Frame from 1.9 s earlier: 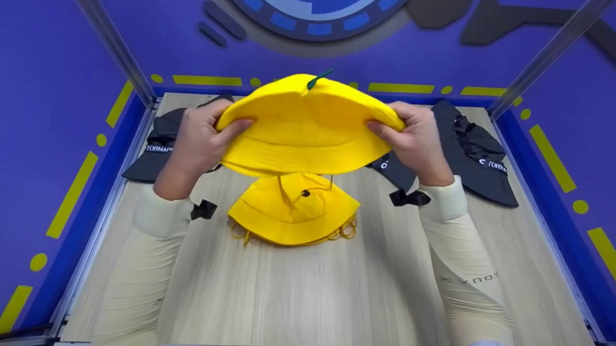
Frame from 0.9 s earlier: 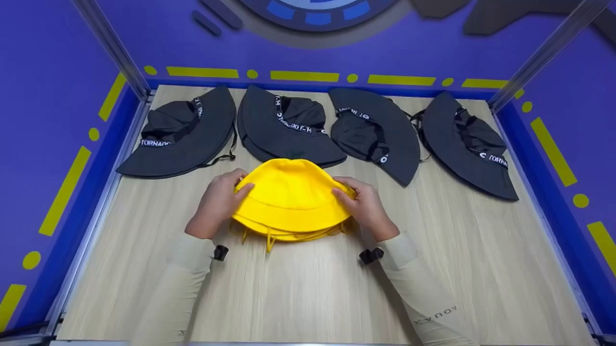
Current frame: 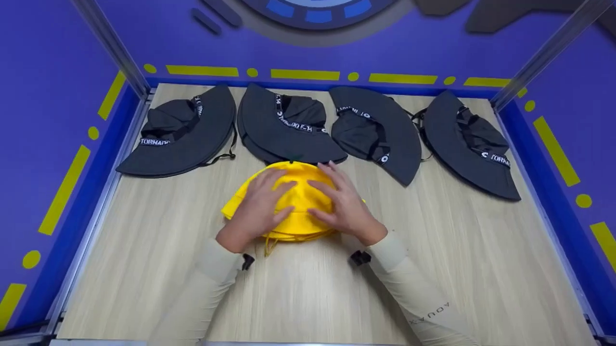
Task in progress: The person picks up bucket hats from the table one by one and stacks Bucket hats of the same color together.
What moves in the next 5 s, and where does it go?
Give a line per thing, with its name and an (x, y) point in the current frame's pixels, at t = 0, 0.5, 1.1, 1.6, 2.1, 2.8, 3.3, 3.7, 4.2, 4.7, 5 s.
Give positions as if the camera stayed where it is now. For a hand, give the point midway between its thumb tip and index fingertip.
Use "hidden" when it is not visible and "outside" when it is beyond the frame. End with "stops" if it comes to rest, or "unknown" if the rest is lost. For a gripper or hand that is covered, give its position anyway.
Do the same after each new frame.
yellow bucket hat with green sprout: (296, 197) (292, 197) (277, 193) (268, 193) stops
yellow bucket hats with chin straps: (294, 237) (295, 237) (282, 232) (274, 232) (269, 230) stops
dark gray bucket hat with lettered band: (376, 132) (376, 132) (376, 132) (376, 132) (376, 132) (376, 132) (376, 128) (377, 128) (374, 124) (380, 117) (393, 102)
left hand: (297, 197) (304, 208) (287, 203) (279, 201) stops
right hand: (313, 199) (306, 209) (289, 206) (284, 202) (339, 153) (414, 141) (411, 146) (412, 145) (407, 138) (405, 121) (420, 112)

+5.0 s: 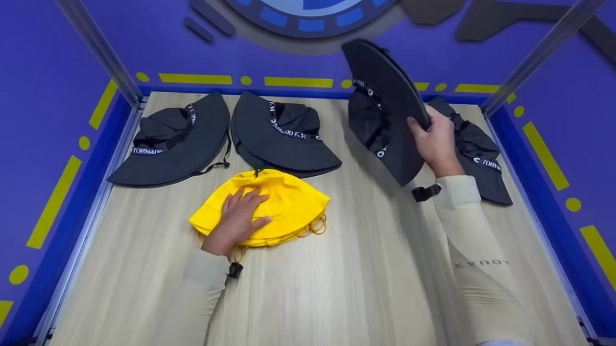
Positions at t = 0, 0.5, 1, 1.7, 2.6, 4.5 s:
dark gray bucket hat with lettered band: (386, 111) (380, 153) (378, 193) (382, 197) (381, 181) (376, 191)
right hand: (412, 119) (428, 164) (428, 212) (426, 222) (429, 199) (445, 184)

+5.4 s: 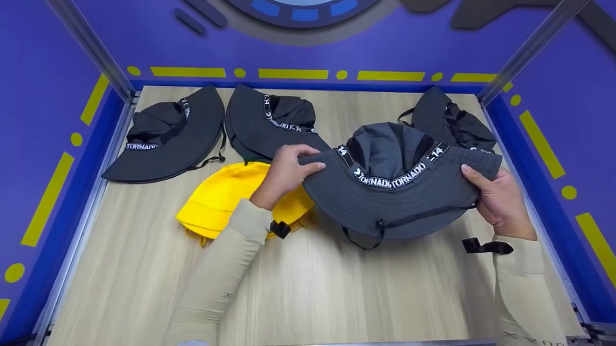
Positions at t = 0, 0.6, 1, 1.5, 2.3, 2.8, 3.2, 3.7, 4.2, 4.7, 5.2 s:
dark gray bucket hat with lettered band: (455, 125) (455, 125) (455, 125) (455, 125) (455, 125) (455, 125) (455, 125) (455, 125) (466, 139) (473, 138) (469, 114)
left hand: (326, 162) (334, 169) (330, 173) (327, 180) (329, 178) (386, 202) (389, 214) unknown
right hand: (464, 167) (453, 177) (441, 183) (438, 187) (441, 183) (440, 175) (459, 167) (485, 170) (490, 177) (487, 173) (485, 161)

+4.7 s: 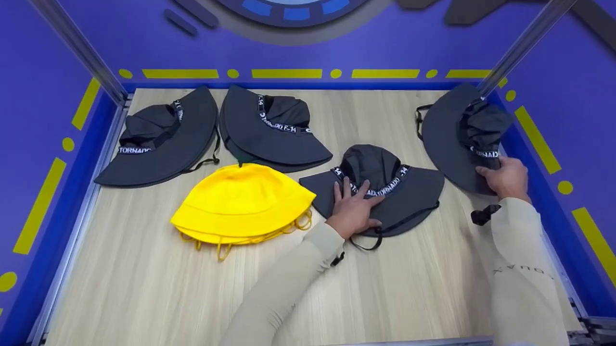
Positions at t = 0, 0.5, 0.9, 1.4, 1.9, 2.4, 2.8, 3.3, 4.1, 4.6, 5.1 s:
dark gray bucket hat with lettered band: (466, 136) (460, 113) (441, 108) (420, 116) (407, 134) (398, 158) (401, 157) (403, 137) (393, 160) (385, 177) (381, 187)
right hand: (483, 169) (480, 158) (473, 155) (469, 165) (471, 178) (467, 186) (467, 178) (498, 138) (478, 145) (458, 164) (448, 175)

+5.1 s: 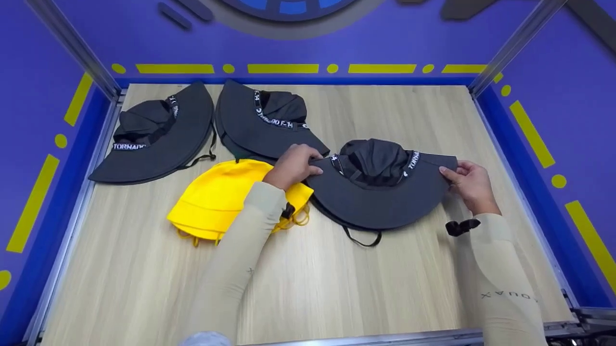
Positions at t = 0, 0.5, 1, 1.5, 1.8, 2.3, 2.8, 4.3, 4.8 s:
dark gray bucket hat with lettered band: (266, 121) (266, 121) (266, 121) (266, 121) (266, 121) (266, 121) (266, 121) (285, 119) (271, 119)
left hand: (326, 170) (323, 176) (320, 179) (323, 172) (325, 162) (322, 158) (324, 151) (308, 130) (293, 112)
right hand: (444, 170) (437, 173) (436, 172) (421, 162) (367, 185) (354, 200) stops

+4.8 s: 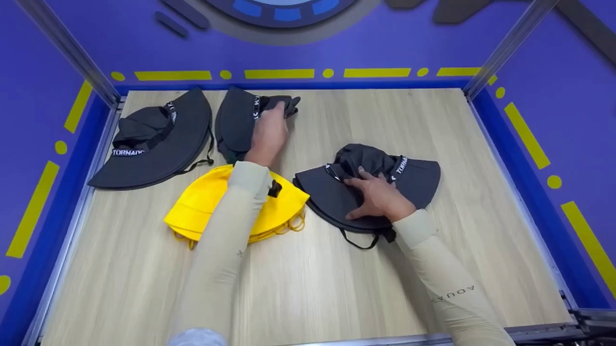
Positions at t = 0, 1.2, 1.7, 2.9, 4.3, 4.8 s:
dark gray bucket hat with lettered band: (248, 121) (313, 107) (357, 141) (383, 166) (369, 180) (368, 179)
left hand: (288, 116) (251, 124) (272, 143) (311, 167) (313, 176) (313, 175)
right hand: (349, 202) (381, 144) (439, 124) (459, 155) (433, 172) (434, 169)

